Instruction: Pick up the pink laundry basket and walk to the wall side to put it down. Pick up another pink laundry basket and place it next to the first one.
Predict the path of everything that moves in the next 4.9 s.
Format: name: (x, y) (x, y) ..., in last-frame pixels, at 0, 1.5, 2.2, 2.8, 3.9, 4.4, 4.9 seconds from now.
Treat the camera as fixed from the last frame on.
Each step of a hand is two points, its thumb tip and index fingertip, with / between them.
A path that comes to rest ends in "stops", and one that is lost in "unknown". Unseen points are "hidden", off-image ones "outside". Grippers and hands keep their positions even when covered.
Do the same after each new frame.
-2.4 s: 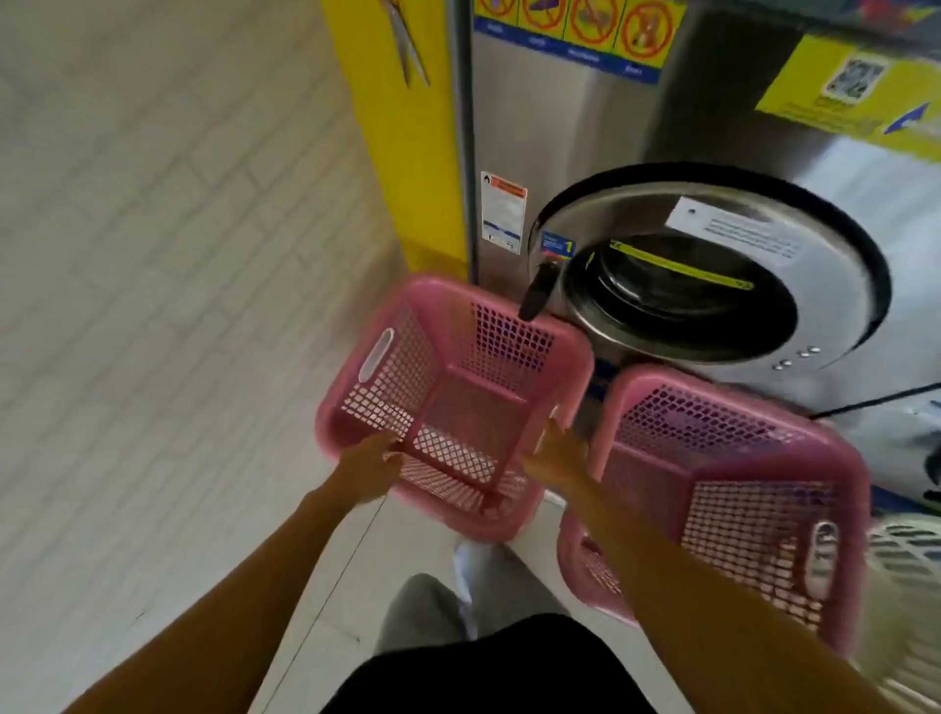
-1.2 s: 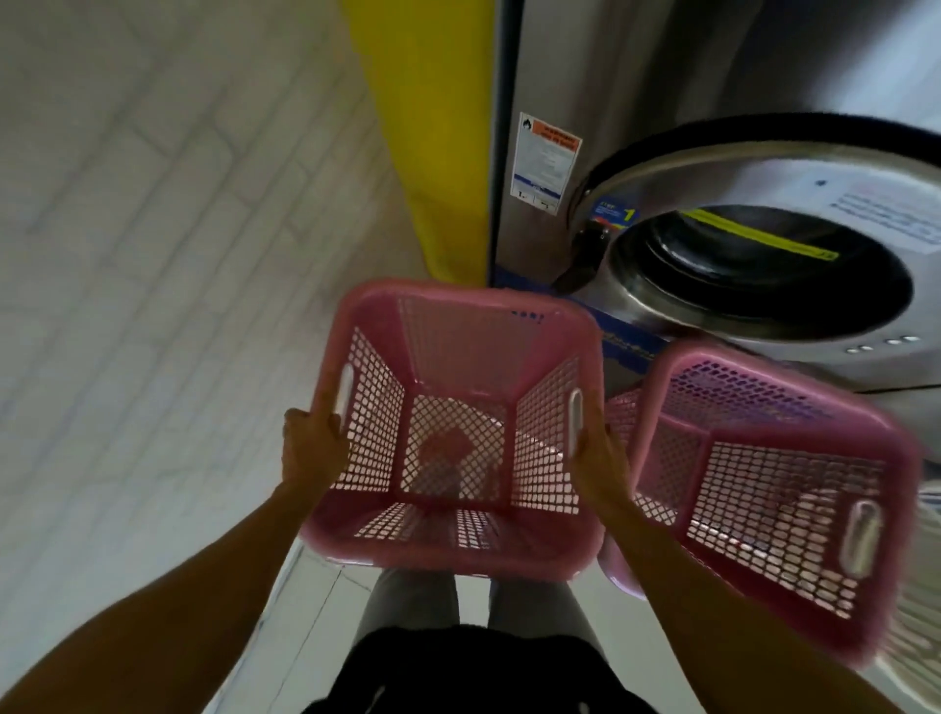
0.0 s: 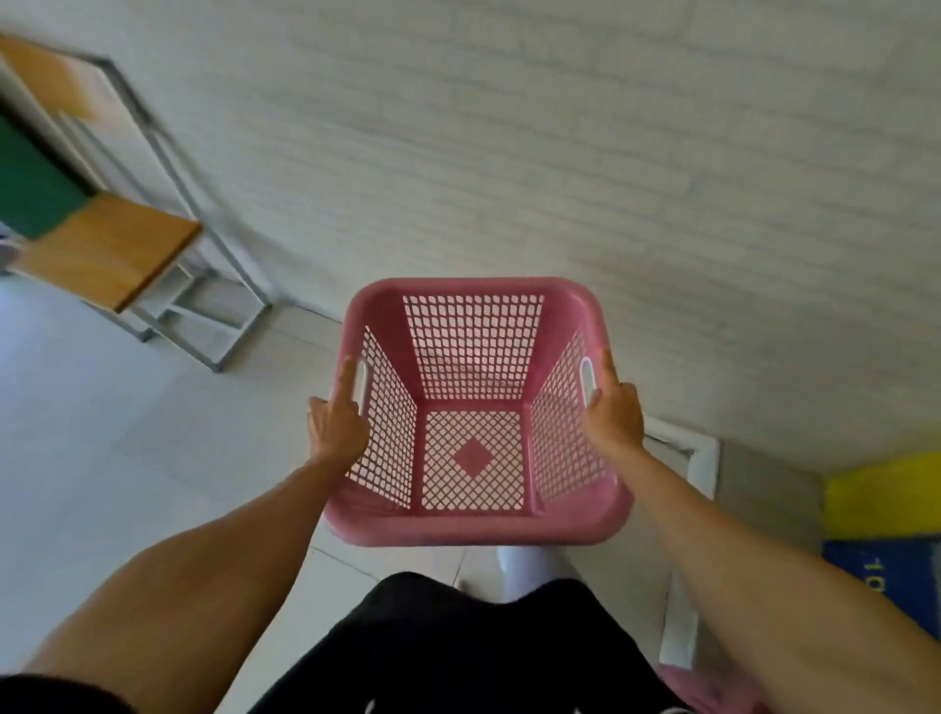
pink square laundry basket: (475, 414) (262, 303) (273, 313) (310, 322) stops
left hand: (356, 404)/(347, 352) (182, 268)/(181, 233) (190, 283)/(197, 256) (194, 281)/(199, 268) (388, 481)/(419, 488) (595, 641)/(619, 661) outside
right hand: (594, 389)/(608, 339) (319, 283)/(332, 254) (303, 310)/(320, 290) (281, 293)/(291, 293) (400, 546)/(450, 568) outside outside

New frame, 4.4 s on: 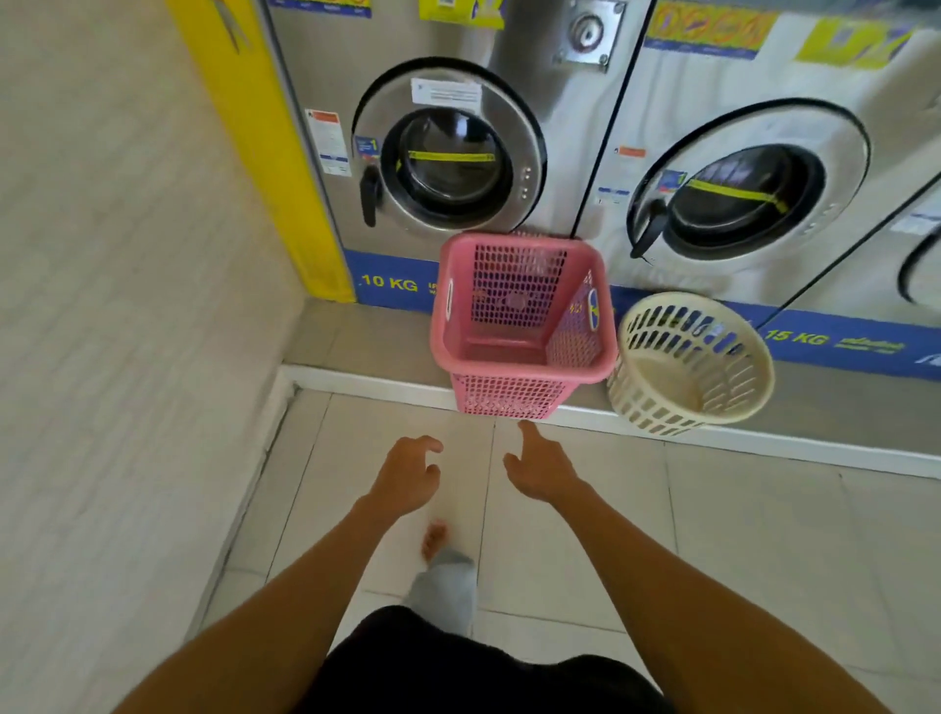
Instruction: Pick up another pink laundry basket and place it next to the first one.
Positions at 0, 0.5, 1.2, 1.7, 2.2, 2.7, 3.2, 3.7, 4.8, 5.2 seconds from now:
pink square laundry basket: (522, 321) (522, 321) (519, 321) (521, 328) (481, 352) (379, 486) outside outside outside outside
left hand: (430, 470)/(440, 450) (464, 366)/(471, 358) (456, 312)/(449, 283) (448, 312)/(445, 270) (404, 380)/(373, 337) (305, 612)/(228, 591) outside outside outside outside
right hand: (508, 455)/(523, 420) (582, 357)/(588, 354) (594, 301)/(607, 282) (600, 303)/(603, 264) (540, 289)/(528, 250) (419, 379)/(376, 344) (216, 559)/(134, 540) (141, 661)/(64, 652) outside/(103, 705) outside/(98, 704)

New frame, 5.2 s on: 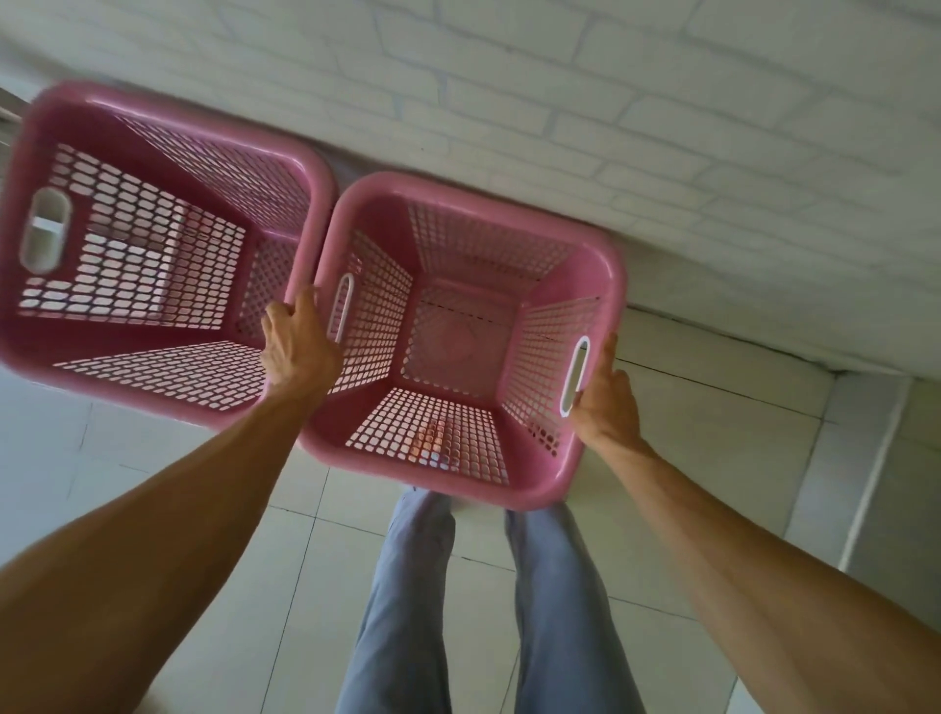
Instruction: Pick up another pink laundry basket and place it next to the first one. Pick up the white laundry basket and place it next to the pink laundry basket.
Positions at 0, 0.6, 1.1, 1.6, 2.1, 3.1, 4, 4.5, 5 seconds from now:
pink square laundry basket: (462, 340) (439, 317) stops
left hand: (323, 348)/(313, 286) (444, 462)/(477, 441) outside outside outside outside outside outside outside
right hand: (581, 380)/(611, 321) (582, 520)/(615, 475) outside outside outside outside outside outside outside

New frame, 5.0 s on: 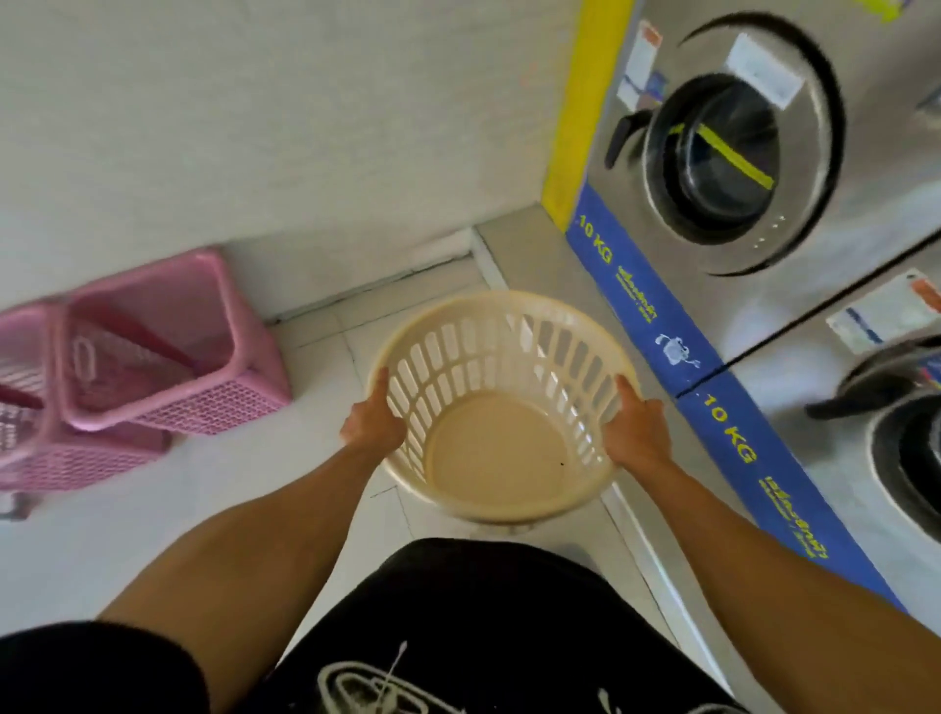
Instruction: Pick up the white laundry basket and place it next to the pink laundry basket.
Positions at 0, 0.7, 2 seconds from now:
white round laundry basket: (501, 408) (364, 340) (345, 334)
left hand: (396, 421)/(384, 364) (252, 366)/(228, 328) (289, 355)/(262, 331)
right hand: (615, 420)/(621, 378) (430, 272)/(419, 248) (382, 288)/(376, 268)

